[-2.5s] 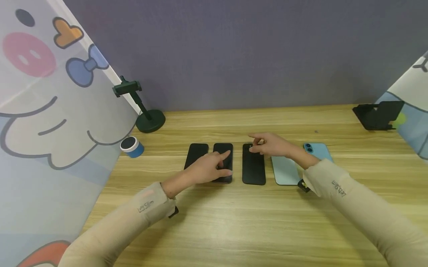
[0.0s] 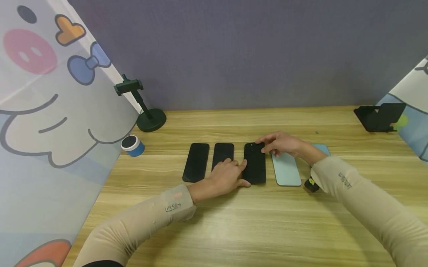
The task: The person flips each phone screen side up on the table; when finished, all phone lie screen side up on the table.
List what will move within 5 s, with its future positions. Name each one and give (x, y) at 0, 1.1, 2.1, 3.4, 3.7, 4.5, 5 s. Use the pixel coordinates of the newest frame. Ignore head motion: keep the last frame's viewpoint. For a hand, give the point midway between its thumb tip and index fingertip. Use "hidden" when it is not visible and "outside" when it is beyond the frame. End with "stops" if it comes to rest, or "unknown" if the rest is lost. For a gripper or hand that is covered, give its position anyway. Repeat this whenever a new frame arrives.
black smartphone: (255, 163) (255, 162) (255, 161) (255, 158) (254, 157) (250, 151) (247, 153)
left hand: (250, 175) (250, 175) (268, 174) (264, 170) (262, 168) (250, 160) (241, 154)
right hand: (259, 147) (261, 145) (261, 145) (261, 140) (260, 139) (258, 134) (262, 136)

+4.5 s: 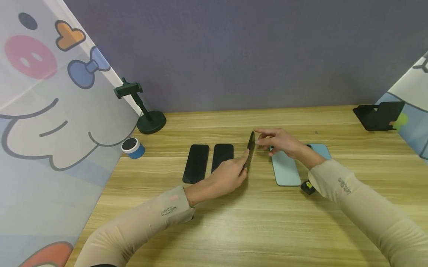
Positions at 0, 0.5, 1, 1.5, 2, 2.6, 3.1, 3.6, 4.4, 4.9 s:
black smartphone: (249, 152) (246, 154) (245, 149) (248, 148) (251, 151) (251, 156) (250, 159) (249, 160) (251, 164) (250, 164)
left hand: (249, 161) (240, 155) (237, 151) (241, 152) (244, 157) (245, 164) (244, 165) (243, 167) (247, 179) (245, 174)
right hand: (257, 135) (261, 136) (261, 140) (261, 137) (262, 140) (261, 145) (260, 148) (258, 150) (254, 152) (255, 152)

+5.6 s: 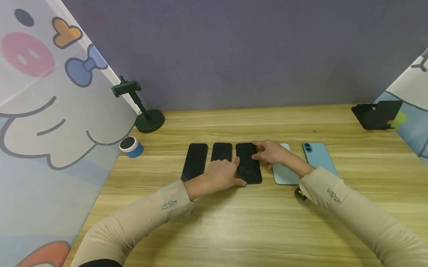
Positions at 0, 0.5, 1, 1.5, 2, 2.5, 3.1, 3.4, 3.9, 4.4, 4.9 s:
left hand: (244, 173) (243, 173) (243, 172) (243, 172) (244, 173) (244, 171) (277, 170) (279, 173) stops
right hand: (252, 150) (252, 150) (253, 149) (253, 150) (253, 150) (260, 145) (288, 142) (286, 145) stops

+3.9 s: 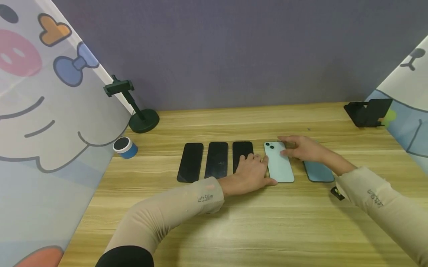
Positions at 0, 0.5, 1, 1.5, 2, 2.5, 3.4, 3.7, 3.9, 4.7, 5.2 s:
left hand: (275, 171) (276, 171) (277, 172) (276, 172) (276, 173) (276, 173) (294, 173) (295, 172) (297, 171) (292, 168) (287, 164)
right hand: (282, 145) (285, 143) (285, 144) (285, 143) (284, 144) (284, 144) (283, 142) (282, 142) (283, 142) (282, 138) (284, 136)

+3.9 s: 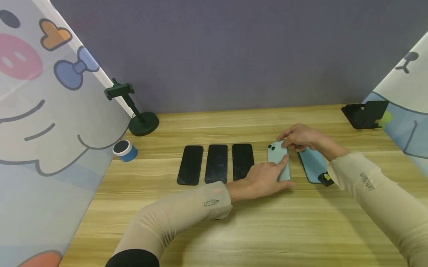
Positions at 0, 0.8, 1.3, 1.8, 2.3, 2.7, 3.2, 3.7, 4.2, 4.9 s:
mint green smartphone: (279, 161) (278, 159) (277, 157) (279, 156) (278, 148) (275, 148) (274, 152) (273, 156) (271, 160) (271, 160)
left hand: (296, 172) (292, 169) (286, 165) (274, 155) (272, 151) (271, 153) (270, 159) (270, 163) (268, 167) (268, 168)
right hand: (282, 144) (281, 140) (283, 138) (290, 134) (288, 137) (288, 135) (283, 139) (280, 143) (277, 148) (275, 148)

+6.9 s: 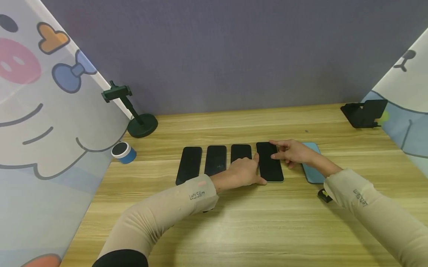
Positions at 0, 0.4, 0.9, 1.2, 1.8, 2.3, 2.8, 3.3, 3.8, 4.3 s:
left hand: (264, 170) (265, 169) (265, 170) (264, 170) (265, 170) (294, 167) (316, 171) (314, 173) (312, 174) (309, 175)
right hand: (272, 149) (272, 149) (271, 149) (271, 150) (272, 150) (308, 137) (317, 140) (315, 141) (314, 143) (314, 145)

